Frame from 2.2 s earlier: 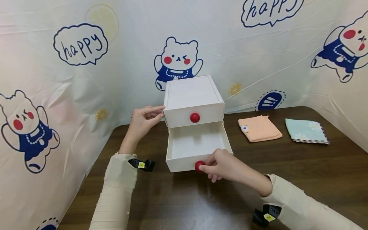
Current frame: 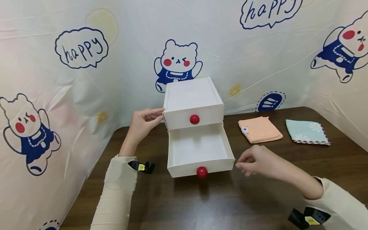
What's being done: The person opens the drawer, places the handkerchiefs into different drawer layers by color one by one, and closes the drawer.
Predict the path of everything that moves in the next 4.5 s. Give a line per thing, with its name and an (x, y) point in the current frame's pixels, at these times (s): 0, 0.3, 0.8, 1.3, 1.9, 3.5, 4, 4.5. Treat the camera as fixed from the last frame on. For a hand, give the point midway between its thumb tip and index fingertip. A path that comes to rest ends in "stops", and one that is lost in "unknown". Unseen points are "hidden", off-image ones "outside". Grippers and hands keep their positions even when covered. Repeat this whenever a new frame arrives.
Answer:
right hand: (231, 167) (242, 157) (254, 146) (261, 136) (266, 127) unknown

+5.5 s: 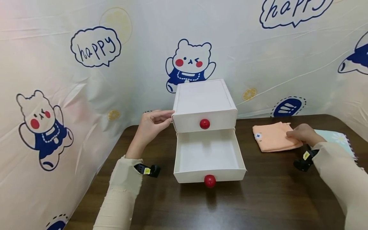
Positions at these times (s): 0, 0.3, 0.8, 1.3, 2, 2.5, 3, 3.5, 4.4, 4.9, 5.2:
peach folded handkerchief: (276, 136) (276, 135) (277, 133) (280, 130) (281, 127) (283, 129) (285, 132) (287, 135) (277, 134) (259, 132) (250, 130)

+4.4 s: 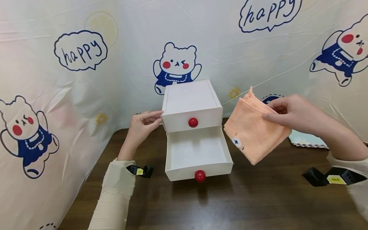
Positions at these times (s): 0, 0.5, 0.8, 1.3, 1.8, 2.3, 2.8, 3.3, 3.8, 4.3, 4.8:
peach folded handkerchief: (256, 127) (241, 125) (233, 124) (223, 127) (214, 130) (195, 133) (190, 133) (190, 133) (193, 140) (195, 143) (195, 147)
right hand: (258, 117) (243, 115) (235, 115) (223, 118) (213, 121) (195, 124) (188, 125) (189, 125) (196, 132) (202, 140) (202, 144)

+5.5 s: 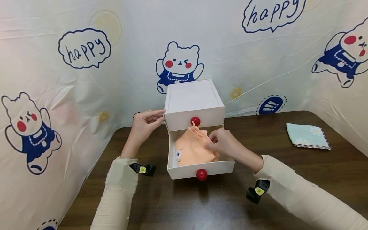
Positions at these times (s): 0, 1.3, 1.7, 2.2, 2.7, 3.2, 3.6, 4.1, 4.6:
right hand: (202, 147) (207, 144) (210, 142) (213, 141) (215, 152) (214, 164) (211, 174) (206, 182) (201, 185)

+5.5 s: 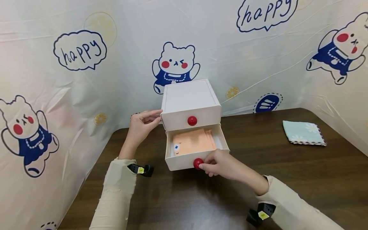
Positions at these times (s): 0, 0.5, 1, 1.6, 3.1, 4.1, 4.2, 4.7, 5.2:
white drawer with red knob: (197, 155) (195, 148) (194, 142) (192, 137) (193, 134) stops
right hand: (197, 171) (195, 162) (194, 154) (192, 145) (194, 152) (193, 155) (193, 156) (193, 162) (194, 169)

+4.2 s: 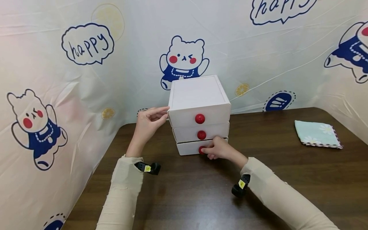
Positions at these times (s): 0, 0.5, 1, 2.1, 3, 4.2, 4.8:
white drawer with red knob: (200, 148) (201, 151) (201, 155) (203, 160) (205, 166) stops
right hand: (199, 154) (200, 160) (201, 168) (202, 177) (205, 189) (221, 182) (239, 168)

